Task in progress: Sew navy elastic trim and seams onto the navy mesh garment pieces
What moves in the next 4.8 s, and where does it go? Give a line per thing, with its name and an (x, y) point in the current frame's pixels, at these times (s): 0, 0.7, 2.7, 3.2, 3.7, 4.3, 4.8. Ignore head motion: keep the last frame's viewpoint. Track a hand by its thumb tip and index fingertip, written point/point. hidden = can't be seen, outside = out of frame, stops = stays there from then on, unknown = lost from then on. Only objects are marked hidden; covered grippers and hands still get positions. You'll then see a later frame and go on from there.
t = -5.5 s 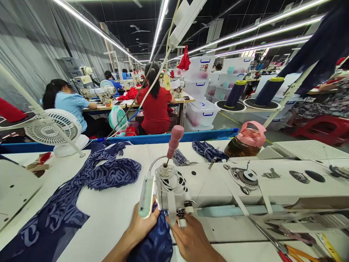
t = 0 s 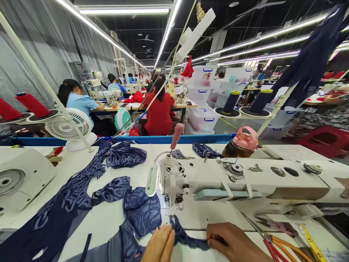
navy mesh band with straps: (177, 233) (173, 238) (170, 239) (162, 243) (154, 247) (167, 233) (161, 230)
navy patterned mesh cup: (142, 210) (142, 210) (139, 206) (137, 185) stops
left hand: (167, 256)/(172, 234) outside/(172, 236) (161, 240)/(163, 222) (124, 202)/(127, 192) (142, 236)/(147, 221) (162, 227)/(166, 215) (161, 237)/(162, 218)
right hand: (212, 241)/(211, 246) (184, 240)/(172, 239) (186, 239)/(174, 235) unknown

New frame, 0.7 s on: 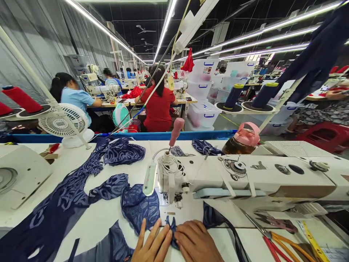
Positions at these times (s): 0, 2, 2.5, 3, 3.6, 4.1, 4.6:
navy mesh band with straps: (172, 234) (169, 236) (161, 239) (152, 244) (167, 229) (160, 226) (169, 228)
navy patterned mesh cup: (140, 207) (138, 203) (136, 182) stops
left hand: outside/(171, 233) (160, 237)/(162, 220) (122, 199)/(125, 189) (141, 233)/(145, 218) (161, 224)/(165, 212) (160, 233)/(161, 215) (158, 220)/(167, 205)

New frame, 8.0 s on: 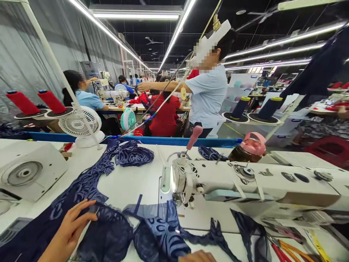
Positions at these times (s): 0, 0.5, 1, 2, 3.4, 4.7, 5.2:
navy mesh band with straps: (188, 235) (181, 236) (195, 239) (178, 236) (178, 235) (183, 233) (183, 234)
navy patterned mesh cup: (158, 240) (158, 236) (158, 227) (160, 231) (156, 224) (156, 220) (155, 218)
navy patterned mesh cup: (106, 237) (108, 227) stops
left hand: (85, 221)/(94, 215) (166, 240)/(176, 230) (168, 202)/(165, 208) (167, 209)/(167, 211) (174, 226)/(174, 209) (175, 211)/(177, 203) (175, 211)/(177, 204)

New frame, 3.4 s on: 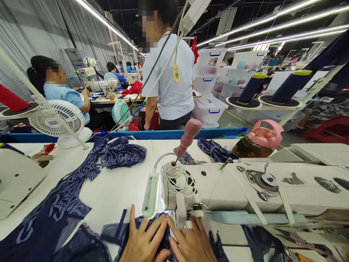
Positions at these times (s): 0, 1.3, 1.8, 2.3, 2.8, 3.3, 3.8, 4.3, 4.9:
navy mesh band with straps: (173, 249) (179, 249) (179, 249) (178, 248) (174, 240) (176, 243) (174, 240) (172, 222) (172, 222)
navy patterned mesh cup: (148, 234) (148, 232) (147, 228) (146, 227) (147, 224) (147, 222) (147, 224) (147, 211) (147, 212)
left hand: (166, 245)/(167, 222) (168, 227)/(171, 216) (167, 228)/(171, 217) (166, 227)/(169, 214) (156, 256)/(161, 242) (161, 234)/(166, 233) (165, 239)/(170, 231) (163, 221)/(171, 217) (166, 226)/(169, 219)
right hand: (178, 235)/(168, 216) (193, 222)/(184, 208) (195, 218)/(185, 208) (193, 223)/(184, 215) (184, 256)/(174, 248) outside/(168, 247) outside/(171, 248) (169, 253)/(169, 232) outside/(171, 237)

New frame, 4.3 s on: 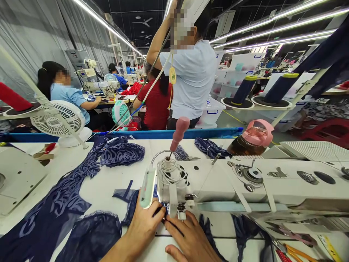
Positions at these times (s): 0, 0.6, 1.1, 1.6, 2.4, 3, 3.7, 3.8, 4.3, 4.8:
navy mesh band with straps: (169, 217) (169, 217) (173, 217) (173, 228) (166, 220) (166, 227) (165, 221) (166, 221) (166, 220) (165, 218)
navy patterned mesh cup: (145, 207) (145, 208) (145, 204) (146, 208) (149, 208) (151, 206) (150, 202) (150, 202) (153, 200) (153, 199)
left hand: (159, 215)/(167, 211) (162, 219)/(166, 213) (150, 216)/(156, 213) (149, 219)/(160, 217) (162, 225)/(166, 217) (154, 216)/(164, 212) (163, 224)/(165, 215) (162, 221)/(166, 213) (152, 218)/(160, 216) (153, 218)/(162, 212)
right hand: (164, 243)/(165, 225) (172, 252)/(167, 229) (188, 248)/(184, 223) (196, 250)/(173, 235) (173, 236)/(166, 236) (172, 230)/(165, 228) (171, 228)/(167, 233) (170, 227)/(166, 231) (170, 227)/(165, 227) (171, 231)/(165, 231)

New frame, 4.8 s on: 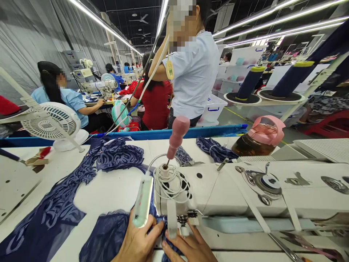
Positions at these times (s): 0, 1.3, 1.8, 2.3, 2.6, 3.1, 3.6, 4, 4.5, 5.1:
navy mesh band with straps: (165, 229) (164, 235) (163, 233) (167, 234) (158, 223) (157, 223) (157, 225) (159, 225) (157, 222) (154, 216)
navy patterned mesh cup: (105, 236) (105, 236) (105, 236) (105, 236) (123, 215) (118, 208) (119, 211) (128, 223) (130, 214) (130, 205)
right hand: (171, 247)/(165, 245) (164, 253)/(164, 230) (164, 260)/(166, 232) (174, 245)/(170, 236) (178, 243)/(166, 227) (172, 246)/(165, 230) (171, 246)/(166, 230) (165, 251)/(165, 231) outside/(166, 235) (168, 251)/(167, 227)

